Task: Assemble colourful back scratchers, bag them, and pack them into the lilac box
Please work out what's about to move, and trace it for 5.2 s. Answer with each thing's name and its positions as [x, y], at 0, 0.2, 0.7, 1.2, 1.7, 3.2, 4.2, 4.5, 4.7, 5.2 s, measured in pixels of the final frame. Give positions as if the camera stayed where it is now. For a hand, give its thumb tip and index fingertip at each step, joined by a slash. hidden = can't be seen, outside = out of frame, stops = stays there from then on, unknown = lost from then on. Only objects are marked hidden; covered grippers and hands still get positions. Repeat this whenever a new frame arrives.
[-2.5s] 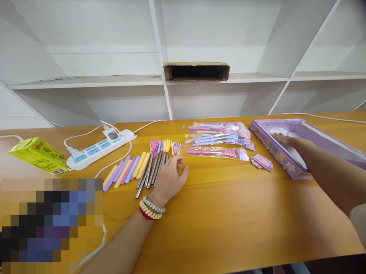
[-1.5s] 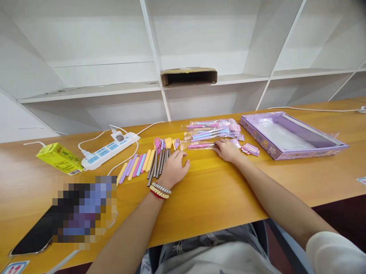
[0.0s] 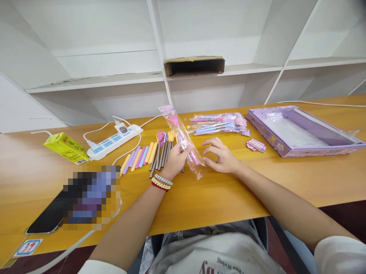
pink-claw telescopic back scratcher: [180, 132] [172, 132] [170, 139] [180, 142] [182, 142] [237, 107] [215, 115] [190, 132] [205, 131] [199, 151]
pink handle grip: [193, 156] [191, 150] [194, 148] [201, 149] [204, 148] [239, 123] [225, 131] [204, 145] [203, 149] [216, 148]
clear plastic bag: [182, 141] [176, 139] [174, 140] [167, 139] [167, 139] [217, 155] [205, 128] [199, 141] stops
left hand: [193, 146]/[192, 148] [189, 144]/[186, 147] [191, 144]/[188, 146] [183, 140]/[180, 144] [181, 139]/[178, 145] [191, 133]/[190, 137] [204, 135]/[199, 127] [207, 146]/[206, 147] [207, 148]/[206, 155] [194, 155]/[194, 150]
right hand: [206, 159]/[204, 156] [203, 161]/[203, 161] [204, 156]/[199, 152] [208, 153]/[208, 152] [207, 152]/[207, 152] [231, 126]/[232, 135] [221, 131]/[225, 143] [206, 154]/[211, 164] [203, 167]/[205, 173] [221, 140]/[216, 141]

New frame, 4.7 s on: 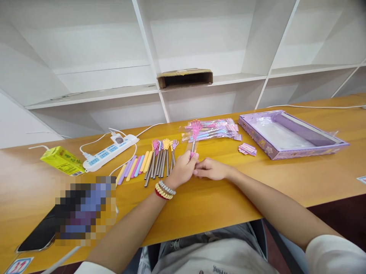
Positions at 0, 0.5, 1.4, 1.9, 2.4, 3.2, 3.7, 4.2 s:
pink-claw telescopic back scratcher: [194, 139] [191, 158] [200, 136] [194, 144] [195, 155] [209, 134] [211, 136] [197, 140]
pink handle grip: [193, 157] [207, 155] hidden hidden hidden hidden hidden hidden
left hand: [199, 155]/[198, 162] [187, 162]/[188, 157] [142, 147]/[140, 155] [149, 147]/[148, 153] [181, 151]/[176, 159] [142, 149]/[146, 146] [144, 148]/[144, 148] [163, 143]/[160, 153]
right hand: [195, 174]/[199, 179] [211, 147]/[208, 148] [259, 114]/[256, 125] [231, 129]/[232, 135] [202, 149]/[200, 155] [285, 115]/[283, 123] [295, 117]/[286, 123] [229, 126]/[229, 138]

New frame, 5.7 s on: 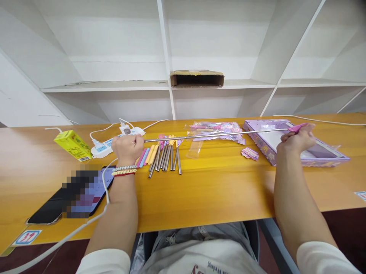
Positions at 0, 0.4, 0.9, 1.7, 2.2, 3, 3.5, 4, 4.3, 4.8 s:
pink-claw telescopic back scratcher: [217, 135] [211, 135] [201, 146] [212, 144] [223, 149] [236, 146] [224, 138] [230, 140] [231, 140] [226, 139]
pink handle grip: hidden hidden hidden [197, 154] [204, 154] [207, 167] [206, 156] stops
left hand: [137, 137]/[138, 144] [139, 136]/[140, 145] [191, 145]/[182, 156] [197, 158]/[196, 155] [200, 158]/[200, 156] [216, 176]/[203, 173] [216, 162]/[212, 159] [216, 159]/[206, 155] [218, 159]/[205, 156] [218, 167]/[211, 160]
right hand: [315, 123]/[302, 131] [291, 122]/[284, 125] [207, 144]/[206, 143] [216, 142]/[215, 142] [212, 143]/[209, 152] [214, 154]/[227, 158] [208, 140]/[220, 146] [212, 142]/[223, 146] [214, 141]/[225, 146] [212, 142]/[222, 147]

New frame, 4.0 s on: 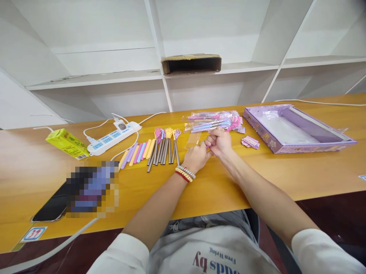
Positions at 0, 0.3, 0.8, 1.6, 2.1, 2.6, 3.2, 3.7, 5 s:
pink handle grip: [203, 148] [203, 148] [204, 148] [204, 150] [209, 149] [208, 148] [203, 147] [209, 151] [175, 144]
left hand: [214, 151]/[203, 147] [216, 151]/[203, 148] [216, 159]/[209, 152] [213, 154]/[209, 152] [215, 151]/[209, 150] [217, 153]/[208, 152] [215, 155]/[206, 148] [215, 152]/[208, 150] [165, 135]/[173, 138]
right hand: [209, 133]/[221, 137] [210, 132]/[223, 136] [208, 133]/[219, 138] [203, 135]/[217, 140] [210, 134]/[224, 138] [210, 134]/[223, 138] [205, 137]/[217, 138] [208, 135]/[223, 139] [220, 127]/[225, 134]

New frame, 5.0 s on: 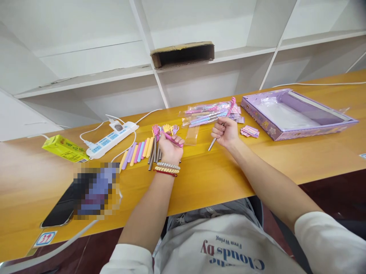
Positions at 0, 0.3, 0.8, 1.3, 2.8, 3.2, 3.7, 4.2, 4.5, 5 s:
pink-claw telescopic back scratcher: [223, 124] [209, 133] [206, 136] [207, 134] [190, 150] [215, 132] [214, 136] stops
pink handle grip: [173, 140] [180, 142] [194, 137] [192, 138] [185, 157] [190, 152] [172, 128] [146, 130] [133, 136] [145, 141]
left hand: [162, 131]/[171, 134] [178, 129]/[181, 131] [200, 138]/[198, 137] [197, 141]/[197, 139] [183, 130]/[188, 133] [195, 147]/[189, 148] [174, 134]/[173, 133] [150, 130]/[145, 125] [141, 139]/[138, 144] [147, 143]/[142, 149]
right hand: [218, 118]/[223, 125] [211, 118]/[205, 128] [204, 125]/[199, 131] [205, 126]/[202, 127] [194, 150]/[192, 156] [210, 122]/[209, 129] [209, 125]/[208, 131] stops

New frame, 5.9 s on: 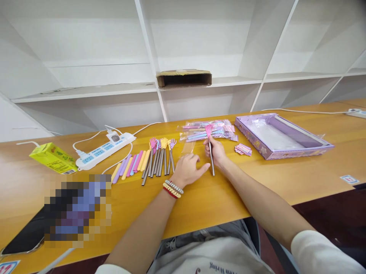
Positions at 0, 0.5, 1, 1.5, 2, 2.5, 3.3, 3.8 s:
pink-claw telescopic back scratcher: [211, 149] [209, 147] [207, 146] [205, 148] [201, 148] [203, 149] stops
left hand: [208, 166]/[201, 164] [203, 164]/[202, 166] [199, 157]/[196, 162] [199, 156]/[194, 162] [191, 155]/[188, 159] [194, 157]/[191, 160] [192, 159]/[189, 162] [195, 159]/[192, 162]
right hand: [208, 136]/[206, 143] [215, 132]/[208, 138] [211, 138]/[208, 144] [215, 133]/[214, 139] [210, 137]/[210, 143] [214, 137]/[215, 143] [214, 146]/[209, 143] [211, 140]/[212, 146]

